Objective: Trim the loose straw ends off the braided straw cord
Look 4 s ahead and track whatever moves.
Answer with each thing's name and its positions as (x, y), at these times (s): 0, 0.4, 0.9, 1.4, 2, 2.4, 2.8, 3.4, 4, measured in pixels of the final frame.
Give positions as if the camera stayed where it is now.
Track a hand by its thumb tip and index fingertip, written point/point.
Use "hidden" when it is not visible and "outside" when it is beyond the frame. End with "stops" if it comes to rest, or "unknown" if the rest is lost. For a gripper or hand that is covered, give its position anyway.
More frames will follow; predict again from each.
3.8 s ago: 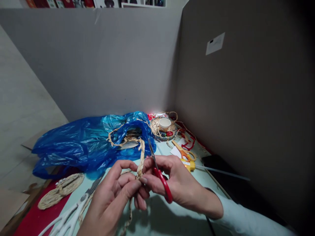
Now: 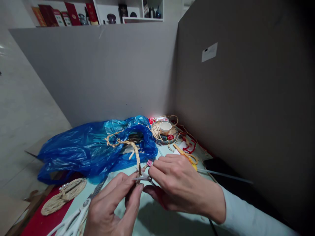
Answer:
small red-handled scissors: (146, 178) (146, 177) (164, 165) (166, 166) (158, 184) (155, 192) (157, 180) (153, 192) (146, 184)
braided straw cord: (138, 168) (138, 168) (144, 168) (149, 169) (139, 178) (135, 176) (126, 177) (133, 177) (137, 180)
left hand: (146, 189)/(150, 180) (136, 193)/(150, 181) (138, 189)/(150, 169) unknown
right hand: (147, 188)/(155, 182) (147, 184)/(156, 182) (145, 175)/(147, 171) (146, 176)/(152, 173) (140, 200)/(146, 196) (138, 200)/(149, 199) (148, 181)/(152, 183) (149, 188)/(152, 187) (150, 182)/(155, 187)

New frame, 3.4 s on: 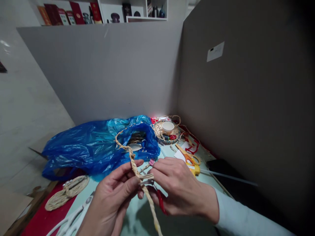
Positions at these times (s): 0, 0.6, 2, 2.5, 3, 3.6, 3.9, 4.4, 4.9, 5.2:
small red-handled scissors: (157, 191) (150, 183) (160, 206) outside outside (179, 168) (188, 152) (183, 158) (171, 177) (158, 184)
braided straw cord: (137, 176) (141, 178) hidden hidden hidden (160, 185) (168, 165) (166, 172) (145, 172) (146, 174)
left hand: (144, 173)/(141, 161) (145, 177)/(146, 165) unknown
right hand: (152, 187)/(155, 186) (153, 181)/(158, 186) (146, 210)/(147, 194) unknown

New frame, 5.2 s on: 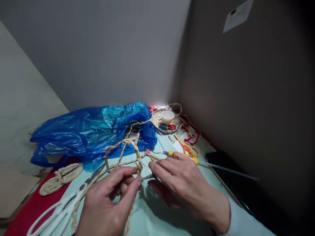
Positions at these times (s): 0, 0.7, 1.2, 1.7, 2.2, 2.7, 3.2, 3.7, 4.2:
small red-handled scissors: (152, 176) (150, 174) (147, 176) (142, 188) (138, 198) (154, 196) (154, 208) (155, 212) (149, 227)
braided straw cord: (139, 167) (141, 168) (142, 166) (132, 181) (125, 189) (121, 196) (129, 205) (118, 203) (121, 203)
left hand: (139, 181)/(140, 175) (140, 181)/(140, 181) (141, 181)/(142, 185) (135, 196)/(134, 199) (127, 207)/(125, 208) (127, 198)/(129, 190) (136, 211)/(134, 204) (122, 199)/(112, 197) (126, 203)/(118, 195)
right hand: (154, 179)/(151, 173) (157, 172)/(153, 169) (157, 175)/(151, 169) (154, 186)/(145, 177) (148, 197)/(139, 188) (140, 199)/(138, 192) (139, 212)/(139, 215) (140, 218)/(141, 220) outside/(139, 226)

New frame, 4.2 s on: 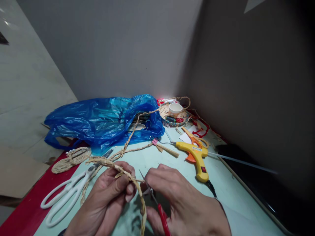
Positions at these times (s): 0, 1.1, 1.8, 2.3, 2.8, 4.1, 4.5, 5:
small red-handled scissors: (157, 205) (154, 201) (165, 206) (159, 228) hidden (148, 187) (148, 187) (159, 171)
braided straw cord: (131, 177) (135, 182) (120, 186) (109, 165) (130, 174) (141, 177) (142, 180) (141, 180)
left hand: (137, 176)/(128, 171) (142, 181)/(137, 177) (124, 176)/(119, 169) (117, 157)/(113, 157) (139, 169)/(135, 176) (152, 197)/(147, 207) (152, 201)/(152, 205) (148, 192)/(152, 194)
right hand: (146, 212)/(148, 203) (141, 209)/(150, 202) (151, 215)/(161, 202) (156, 224)/(143, 212) unknown

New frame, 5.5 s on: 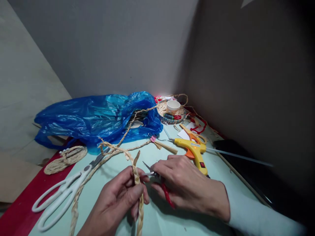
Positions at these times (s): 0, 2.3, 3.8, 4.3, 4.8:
small red-handled scissors: (161, 182) (229, 33) (218, 78) (214, 96) (200, 103)
braided straw cord: (136, 176) (198, 85) (188, 93) (173, 101) hidden
right hand: (155, 186)/(159, 182) (204, 21)/(211, 26) (199, 77)/(206, 79) (191, 85)/(191, 94) unknown

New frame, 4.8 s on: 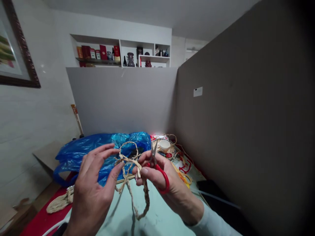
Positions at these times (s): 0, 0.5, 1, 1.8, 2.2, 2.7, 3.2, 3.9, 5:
small red-handled scissors: (155, 167) (156, 163) (154, 174) (141, 173) (140, 169) (140, 173) (97, 210) outside (91, 215)
braided straw cord: (137, 167) (134, 168) (127, 165) (126, 165) (135, 175) (134, 178) (78, 221) outside outside
left hand: (123, 162)/(123, 154) (128, 164)/(130, 171) (112, 165)/(123, 155) (127, 157)/(127, 159) (135, 165)/(136, 168) (135, 170)/(137, 172) (88, 207)/(87, 208) outside outside
right hand: (139, 172)/(141, 162) (139, 173)/(140, 161) (135, 180)/(135, 168) (145, 171)/(140, 172) (144, 173)/(140, 175) (146, 171)/(147, 180) (107, 204)/(107, 215) outside (62, 234)/(73, 229)

